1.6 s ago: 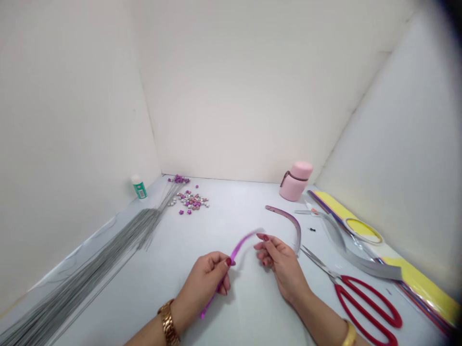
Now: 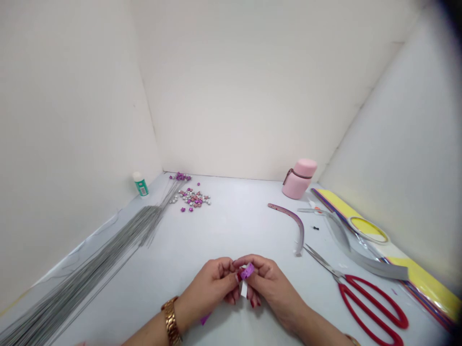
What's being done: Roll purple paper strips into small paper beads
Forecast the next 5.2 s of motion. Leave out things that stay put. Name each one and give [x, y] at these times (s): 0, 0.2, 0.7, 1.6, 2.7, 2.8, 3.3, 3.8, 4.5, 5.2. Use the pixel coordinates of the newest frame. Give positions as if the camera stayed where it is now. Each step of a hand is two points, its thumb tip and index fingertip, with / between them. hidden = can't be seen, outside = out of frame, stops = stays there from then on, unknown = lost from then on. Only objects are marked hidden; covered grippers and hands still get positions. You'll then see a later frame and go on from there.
shiny purple paper strip with white back: [247, 273] [245, 274] [237, 261] [235, 256] [226, 263] [229, 272] [240, 280] [234, 265] [236, 269] [241, 269]
left hand: [245, 271]/[242, 284] [246, 277]/[243, 286] [231, 263]/[240, 259] [234, 259]/[239, 260] [220, 248]/[223, 242] [222, 249]/[224, 243] [236, 264]/[239, 258] [227, 250]/[229, 252] [230, 259]/[236, 258] [236, 266]/[244, 265]
right hand: [239, 268]/[235, 271] [241, 268]/[241, 278] [245, 264]/[242, 262] [243, 264]/[241, 257] [234, 278]/[232, 279] [238, 268]/[235, 275] [238, 265]/[241, 277] [246, 277]/[238, 279] [233, 274]/[240, 286] [238, 264]/[242, 263]

